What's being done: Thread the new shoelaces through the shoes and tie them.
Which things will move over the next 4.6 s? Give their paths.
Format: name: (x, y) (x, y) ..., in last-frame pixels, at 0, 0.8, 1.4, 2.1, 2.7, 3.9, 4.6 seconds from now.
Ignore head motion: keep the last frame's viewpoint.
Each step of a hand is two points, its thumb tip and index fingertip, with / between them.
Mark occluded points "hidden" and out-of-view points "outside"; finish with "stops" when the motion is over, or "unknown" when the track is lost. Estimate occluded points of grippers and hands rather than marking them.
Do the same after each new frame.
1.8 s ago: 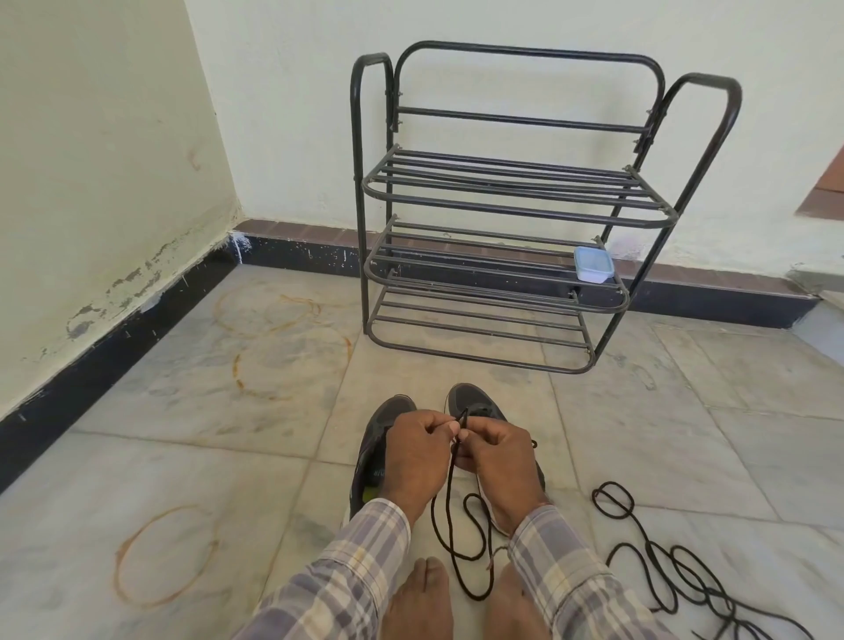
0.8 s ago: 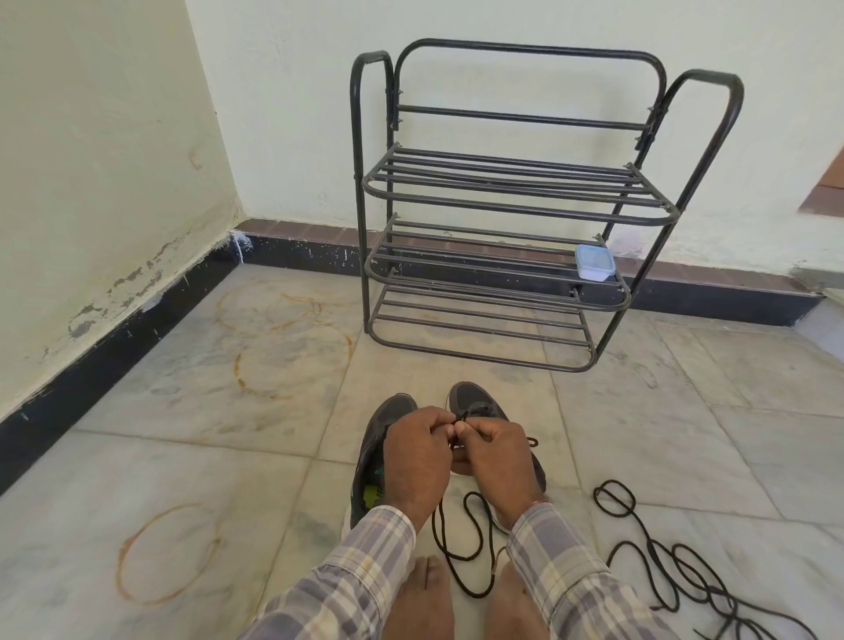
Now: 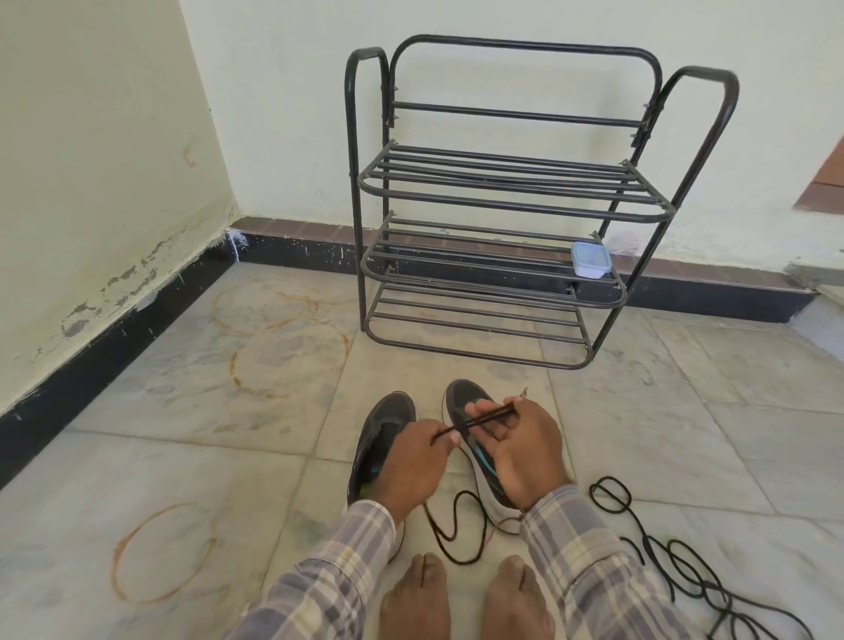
black sneaker with green insole: (373, 453) (373, 453) (373, 453) (373, 453) (373, 453) (395, 412) (397, 504)
black shoelace: (459, 428) (429, 470) (443, 467) (445, 459) (440, 413) (454, 521) (447, 524)
left hand: (457, 433)/(460, 451) (441, 401)/(449, 402) (431, 394)/(434, 394) (448, 399)/(448, 399) (429, 389)/(429, 392) (401, 441)/(392, 428) (411, 450)/(405, 456)
right hand: (509, 403)/(497, 404) (444, 417)/(430, 427) (426, 423)/(451, 402) (494, 401)/(480, 381) (450, 418)/(445, 437) (459, 430)/(454, 435) (436, 444)/(430, 440)

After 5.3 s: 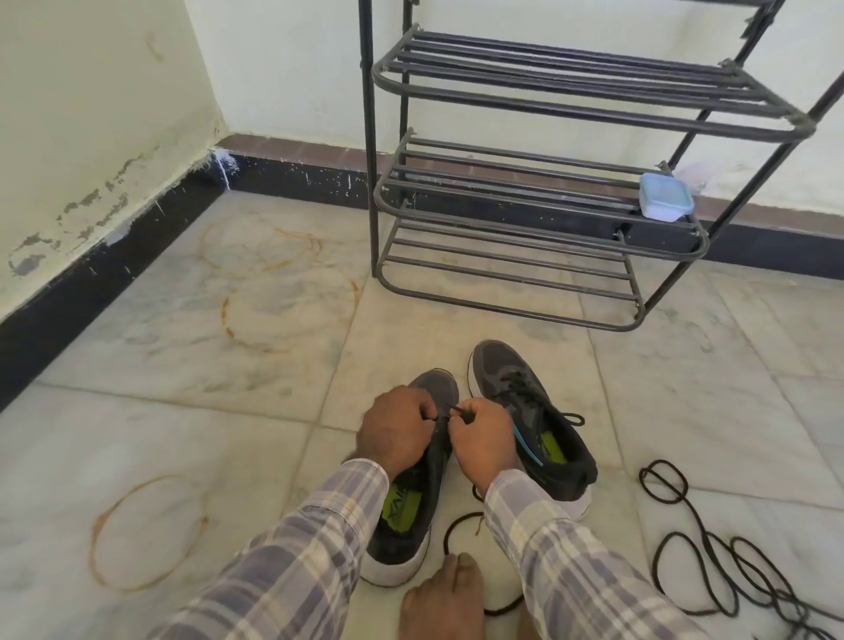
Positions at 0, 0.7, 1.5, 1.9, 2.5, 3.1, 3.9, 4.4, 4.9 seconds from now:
black shoelace: (459, 520) (461, 519) (515, 484) (381, 404) (459, 432) (457, 440) (452, 433) (461, 458) (411, 411)
left hand: (429, 417)/(437, 417) (433, 417)/(437, 422) (398, 379)/(399, 379) (210, 357)/(209, 345) (418, 400)/(413, 398) (408, 368)/(410, 378) (426, 332)/(442, 337) (431, 382)/(422, 401) (396, 415)/(410, 413)
right hand: (455, 417)/(448, 422) (445, 417)/(441, 416) (411, 452)/(438, 426) (457, 449)/(471, 431) (449, 447)/(459, 432) (455, 421)/(476, 426) (449, 398)/(461, 333) (459, 394)/(449, 392) (416, 413)/(411, 415)

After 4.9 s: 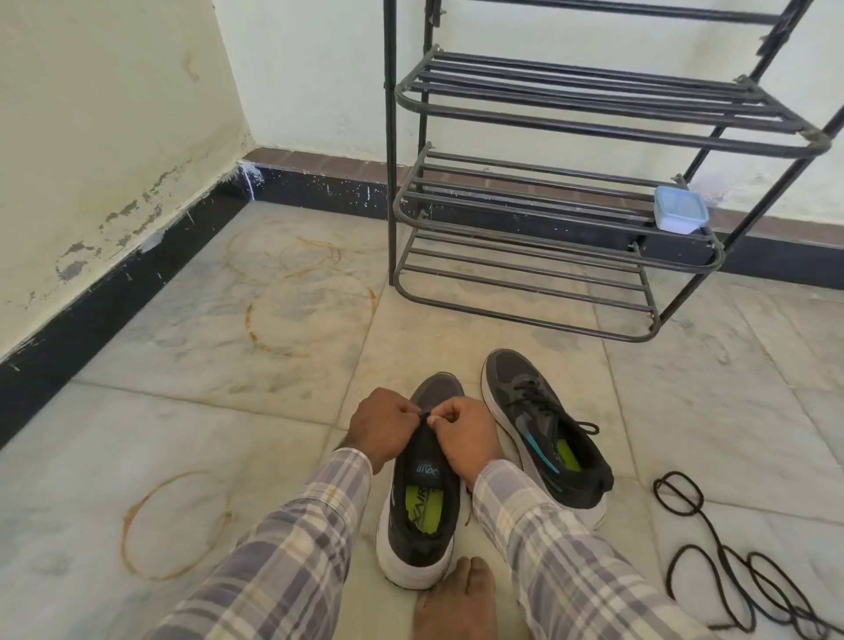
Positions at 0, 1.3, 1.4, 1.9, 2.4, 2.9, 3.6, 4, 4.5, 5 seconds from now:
black shoelace: (426, 416) (502, 477) (501, 478) (501, 478) (502, 478) (501, 476) (506, 483) (506, 483) (503, 482) (500, 479)
left hand: (412, 419)/(426, 417) (421, 413)/(420, 421) (423, 414)/(423, 422) (420, 422)/(422, 418) (420, 426)/(423, 418) (418, 425)/(423, 422) (432, 445)/(432, 438) (419, 423)/(424, 427) (410, 434)/(425, 422) (415, 433)/(430, 420)
right hand: (431, 418)/(427, 420) (433, 422)/(424, 422) (433, 423)/(424, 423) (440, 426)/(439, 415) (439, 426)/(441, 411) (431, 423)/(442, 408) (438, 439)/(438, 434) (439, 424)/(431, 427) (443, 425)/(434, 428) (433, 428)/(436, 426)

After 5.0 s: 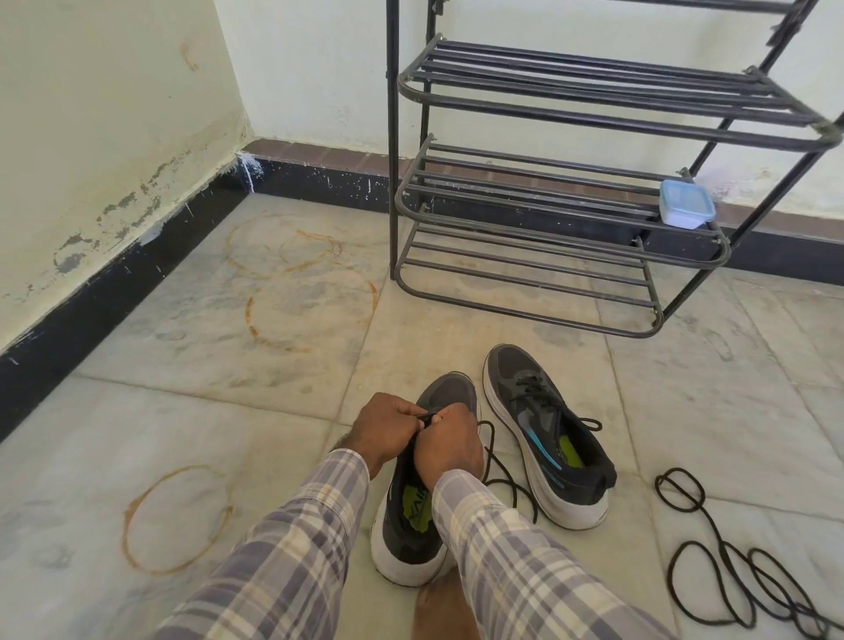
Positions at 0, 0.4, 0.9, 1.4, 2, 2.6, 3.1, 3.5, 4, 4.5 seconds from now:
black sneaker with green insole: (410, 478) (413, 477) (410, 478) (413, 477) (413, 478) (410, 475) (418, 476) (422, 475) (425, 474) (434, 481)
black shoelace: (501, 475) (504, 474) (501, 473) (502, 470) (504, 471) (418, 402) (511, 489) (429, 415) (409, 412) (451, 422)
left hand: (416, 428)/(431, 416) (421, 423)/(438, 421) (422, 415)/(427, 430) (422, 413)/(429, 419) (380, 385)/(391, 379) (383, 375)/(401, 378) (413, 402)/(402, 406) (394, 411)/(376, 404) (387, 406)/(361, 407) (387, 364)/(384, 384)
right hand: (434, 423)/(437, 422) (437, 428)/(431, 425) (439, 424)/(433, 425) (440, 423)/(434, 421) (431, 422)/(436, 421) (428, 436)/(430, 415) (430, 433)/(469, 404) (430, 425)/(468, 434) (449, 432)/(469, 429) (463, 387)/(477, 411)

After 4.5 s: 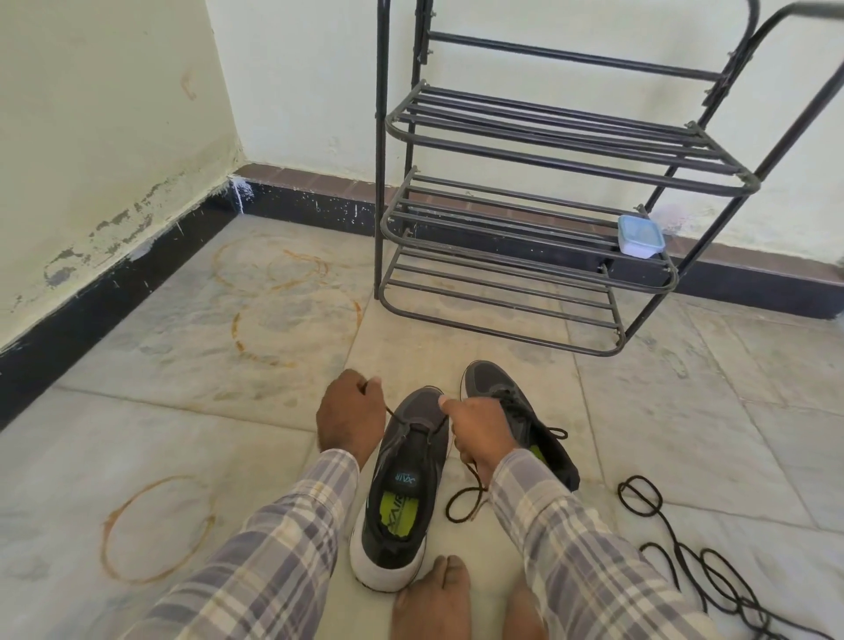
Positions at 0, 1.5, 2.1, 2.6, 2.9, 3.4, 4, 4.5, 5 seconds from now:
black shoelace: (430, 430) (443, 392) (420, 421) (462, 402) (463, 398) (459, 384) (402, 396) (438, 361) (447, 381)
left hand: (371, 376)/(367, 395) (397, 421)/(387, 413) (391, 396)/(401, 403) (463, 314)/(450, 342) (469, 324)/(459, 354) (458, 337)/(466, 353) (439, 361)/(446, 369) (384, 291)/(397, 279) (433, 307)/(460, 311)
right hand: (442, 398)/(454, 420) (462, 393)/(460, 400) (462, 414)/(452, 412) (477, 335)/(459, 345) (473, 335)/(451, 329) (460, 326)/(460, 327) (458, 329)/(440, 363) (486, 390)/(471, 411) (446, 331)/(427, 331)

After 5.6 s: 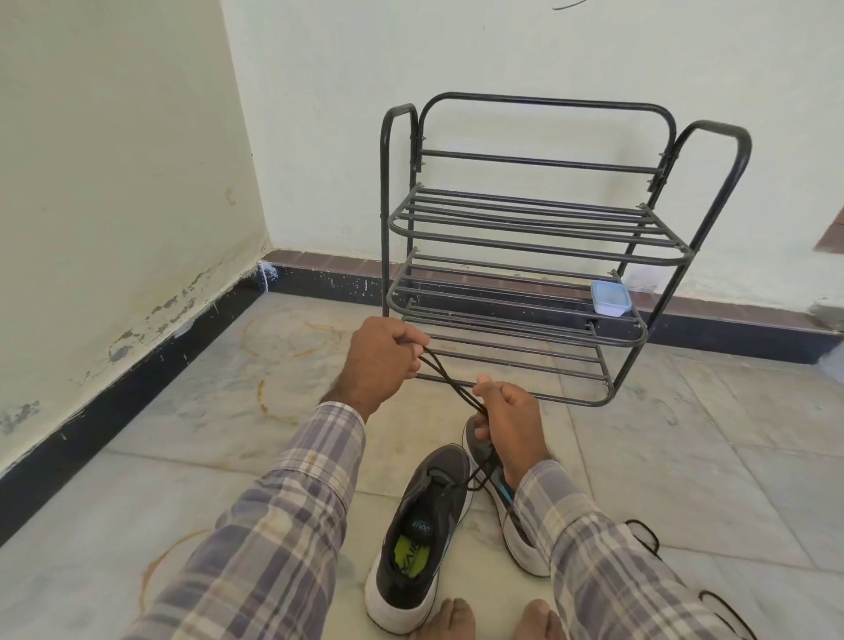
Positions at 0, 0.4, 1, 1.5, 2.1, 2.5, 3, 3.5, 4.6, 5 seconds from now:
black shoelace: (456, 387) (459, 431) (478, 484) (477, 475) (474, 455) (477, 465) (482, 474) (480, 472) (476, 473) (436, 414)
left hand: (408, 345)/(426, 341) (433, 365)/(453, 362) (438, 370)/(442, 358) (424, 373)/(427, 361) (426, 372)/(421, 357) (428, 368)/(419, 357) (426, 363)/(426, 345) (449, 367)/(467, 371) (441, 369)/(456, 369) (396, 359)/(409, 352)
right hand: (481, 374)/(469, 396) (452, 376)/(437, 379) (443, 374)/(438, 389) (465, 382)/(455, 391) (456, 375)/(445, 378) (458, 372)/(446, 384) (446, 376)/(437, 387) (451, 373)/(437, 379) (449, 383)/(443, 412) (447, 395)/(447, 436)

